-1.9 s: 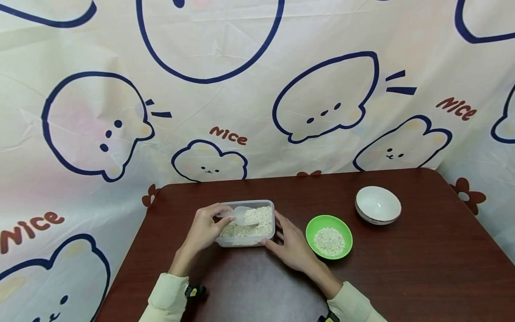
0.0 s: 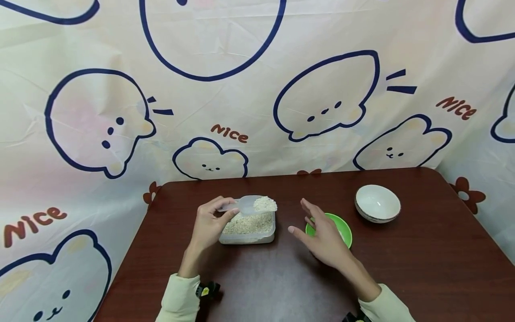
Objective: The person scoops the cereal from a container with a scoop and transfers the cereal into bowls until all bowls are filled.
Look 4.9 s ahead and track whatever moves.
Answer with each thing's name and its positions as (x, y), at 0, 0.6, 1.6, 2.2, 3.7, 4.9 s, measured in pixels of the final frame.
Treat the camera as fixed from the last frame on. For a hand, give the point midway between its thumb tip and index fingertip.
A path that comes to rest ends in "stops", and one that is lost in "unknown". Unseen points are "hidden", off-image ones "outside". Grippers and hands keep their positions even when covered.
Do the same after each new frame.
translucent plastic scoop: (250, 205) (283, 210) (307, 218) (311, 221) (305, 217) (252, 205)
left hand: (233, 207) (268, 211) (293, 218) (298, 220) (291, 216) (236, 207)
right hand: (291, 213) (320, 216) (334, 229) (333, 236) (333, 235) (294, 223)

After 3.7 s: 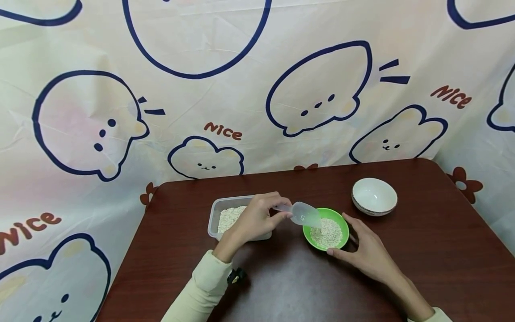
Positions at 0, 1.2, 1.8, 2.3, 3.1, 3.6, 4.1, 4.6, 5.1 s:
translucent plastic scoop: (300, 213) (248, 203) (223, 210) (216, 210) (225, 210) (235, 208) (239, 208) (244, 209) (240, 210)
left hand: (287, 213) (231, 205) (207, 213) (201, 213) (214, 210) (226, 207) (229, 209) (233, 211) (229, 211)
right hand: (329, 231) (290, 220) (270, 225) (262, 224) (259, 220) stops

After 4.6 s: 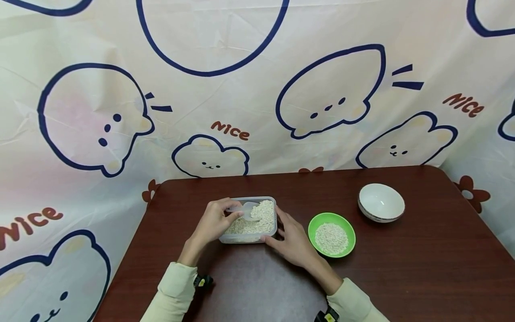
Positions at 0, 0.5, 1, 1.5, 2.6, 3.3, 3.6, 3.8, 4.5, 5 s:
translucent plastic scoop: (249, 210) (245, 212) (236, 211) (232, 209) (262, 202) (295, 210) (303, 213) (306, 215) stops
left hand: (238, 212) (234, 212) (223, 211) (217, 210) (246, 203) (280, 210) (288, 213) (293, 216) (301, 217) (299, 214)
right hand: (264, 220) (264, 219) (266, 220) (274, 219) (314, 220) (334, 228) (336, 233) (337, 235) stops

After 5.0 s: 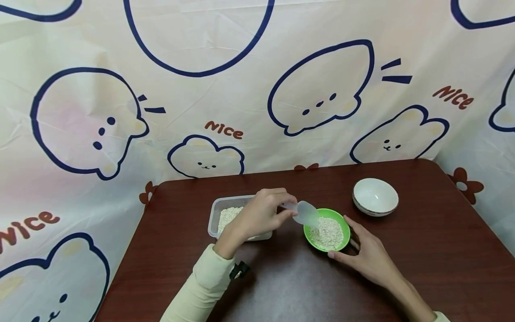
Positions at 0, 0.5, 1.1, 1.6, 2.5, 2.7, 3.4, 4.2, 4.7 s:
translucent plastic scoop: (303, 212) (294, 208) (265, 202) (233, 204) (216, 211) (215, 212) (228, 223) (243, 223) (239, 221)
left hand: (292, 211) (280, 208) (250, 203) (219, 206) (202, 213) (202, 214) (216, 222) (233, 223) (227, 221)
right hand: (331, 233) (333, 229) (322, 222) (300, 219) (268, 225) (266, 225) (261, 224) (262, 219) (264, 218)

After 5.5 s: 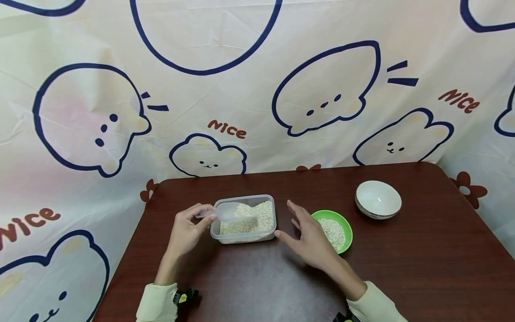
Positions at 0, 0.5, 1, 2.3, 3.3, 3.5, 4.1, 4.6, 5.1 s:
translucent plastic scoop: (229, 213) (231, 209) (253, 205) (305, 216) (307, 215) (307, 214) (305, 214) (291, 209) (266, 207)
left hand: (211, 213) (213, 210) (235, 207) (290, 216) (296, 214) (297, 211) (292, 213) (276, 210) (251, 208)
right hand: (276, 217) (294, 216) (315, 217) (334, 234) (333, 235) unknown

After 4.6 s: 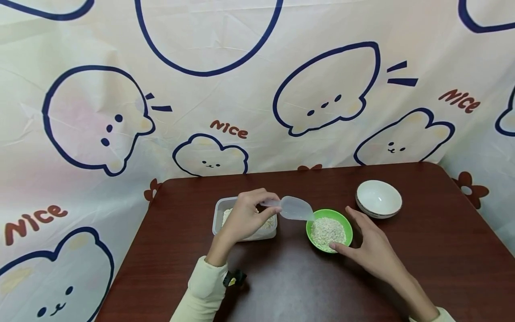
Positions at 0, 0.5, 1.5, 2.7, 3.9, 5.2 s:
translucent plastic scoop: (291, 207) (267, 205) (222, 211) (217, 211) (239, 216) (246, 218)
left hand: (276, 208) (252, 207) (206, 212) (205, 212) (228, 215) (234, 217)
right hand: (333, 225) (321, 221) (291, 220) (267, 222) (265, 218) (265, 218)

